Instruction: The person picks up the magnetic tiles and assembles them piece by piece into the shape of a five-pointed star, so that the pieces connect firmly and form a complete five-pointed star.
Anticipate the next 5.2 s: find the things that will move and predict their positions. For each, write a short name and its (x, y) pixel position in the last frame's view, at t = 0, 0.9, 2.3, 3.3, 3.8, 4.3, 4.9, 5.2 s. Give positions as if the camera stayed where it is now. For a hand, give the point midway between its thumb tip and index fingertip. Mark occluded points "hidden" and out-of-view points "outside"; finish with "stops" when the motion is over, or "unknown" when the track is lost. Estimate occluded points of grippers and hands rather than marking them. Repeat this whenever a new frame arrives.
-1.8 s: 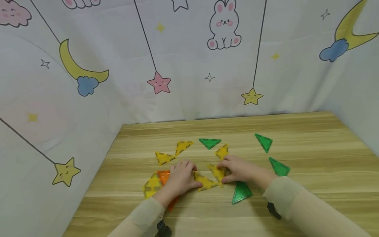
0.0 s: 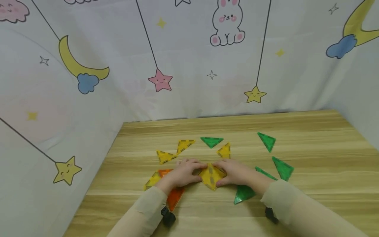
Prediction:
yellow triangular magnetic tile: (165, 157) (165, 157) (171, 157) stops
yellow triangular magnetic tile: (184, 145) (184, 145) (184, 145) (184, 145) (183, 145) (183, 144) (189, 152) (189, 152)
left hand: (202, 171) (205, 174) (168, 153) stops
right hand: (210, 173) (213, 177) (212, 165) (191, 146) (189, 143) (188, 145) (193, 155) (194, 150)

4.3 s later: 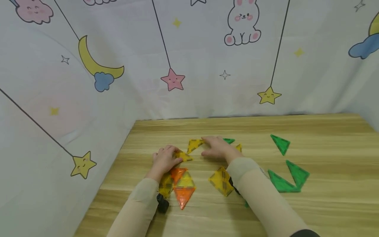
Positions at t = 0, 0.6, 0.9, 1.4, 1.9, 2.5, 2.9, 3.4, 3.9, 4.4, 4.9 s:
yellow triangular magnetic tile: (194, 144) (199, 152) (200, 152) (200, 152) (203, 155) (205, 155) (206, 155) (204, 155) (200, 153) (197, 155) (189, 151)
left hand: (179, 154) (178, 154) (178, 155) (179, 155) (179, 155) (178, 153) (180, 153) (182, 153) (186, 152) (190, 155) (183, 153)
right hand: (198, 145) (204, 155) (204, 150) (205, 149) (206, 149) (204, 154) (204, 154) (203, 154) (198, 153) (196, 154) (220, 143)

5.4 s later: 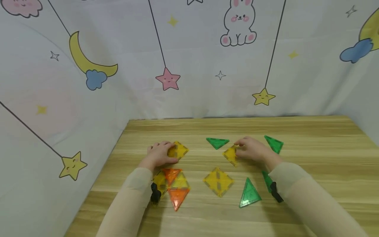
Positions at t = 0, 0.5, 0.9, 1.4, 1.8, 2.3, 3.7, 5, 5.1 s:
green triangular magnetic tile: (217, 142) (217, 142) (217, 142) (213, 145) (206, 150) (206, 150) (203, 153) stops
yellow triangular magnetic tile: (231, 155) (230, 156) (230, 156) (239, 151) (242, 150) (242, 151) (222, 150) (210, 151) (210, 151)
left hand: (174, 151) (191, 147) (209, 148) (209, 149) (202, 146) (201, 147) (201, 150) (203, 152) (203, 152)
right hand: (231, 148) (230, 152) (229, 153) (241, 152) (243, 149) (242, 150) (219, 151) (207, 152) (207, 152)

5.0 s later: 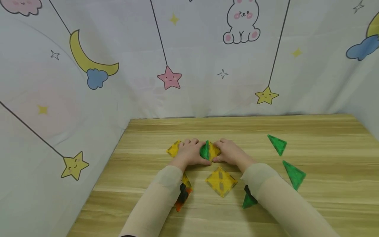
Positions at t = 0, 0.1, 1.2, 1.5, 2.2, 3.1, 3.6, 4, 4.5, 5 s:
yellow triangular magnetic tile: (213, 151) (213, 151) (211, 146) (212, 145) (214, 146) (219, 143) stops
green triangular magnetic tile: (278, 144) (278, 144) (278, 144) (278, 144) (278, 143) (266, 148) stops
green triangular magnetic tile: (249, 201) (249, 201) (249, 201) (249, 201) (249, 201) (249, 201) (257, 198) (257, 188) (241, 164) (242, 164)
left hand: (205, 152) (205, 152) (202, 149) (203, 147) (205, 146) (246, 174) (254, 189) (251, 179) (234, 158) (236, 163)
right hand: (209, 152) (209, 152) (227, 145) (251, 141) (273, 145) (260, 151) stops

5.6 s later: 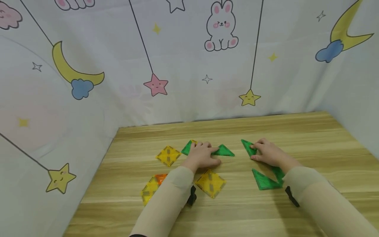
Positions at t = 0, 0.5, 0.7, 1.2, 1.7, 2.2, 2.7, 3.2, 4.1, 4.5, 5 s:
green triangular magnetic tile: (249, 148) (245, 154) (245, 154) (245, 154) (245, 154) (240, 153) (232, 151) (230, 151) stops
left hand: (216, 153) (216, 154) (216, 153) (217, 150) (214, 152) (214, 151) (217, 153) (215, 151) (217, 153) (221, 156) (238, 165)
right hand: (246, 152) (241, 154) (239, 152) (240, 153) (239, 153) (234, 151) (226, 149) (224, 149) (248, 151) (263, 159) (272, 166)

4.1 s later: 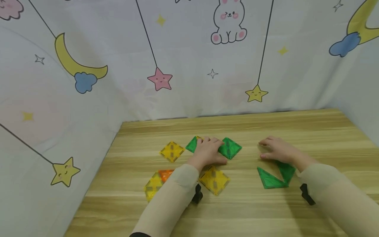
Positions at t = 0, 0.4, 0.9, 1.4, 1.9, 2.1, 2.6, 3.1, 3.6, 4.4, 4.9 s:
green triangular magnetic tile: (287, 171) (287, 171) (285, 169) (286, 170) (285, 170) (285, 170) (277, 173) (268, 176) (256, 175) stops
green triangular magnetic tile: (269, 180) (269, 180) (269, 180) (269, 180) (273, 182) (271, 181) (252, 177) (246, 178) stops
left hand: (222, 151) (226, 153) (243, 163) (258, 177) (264, 175) (261, 175) (244, 170) (239, 169) (241, 170) (240, 170) (221, 172)
right hand: (254, 149) (270, 157) (279, 165) (277, 165) (277, 165) (277, 165) (269, 169) (260, 171) (249, 171) (248, 171) (243, 174)

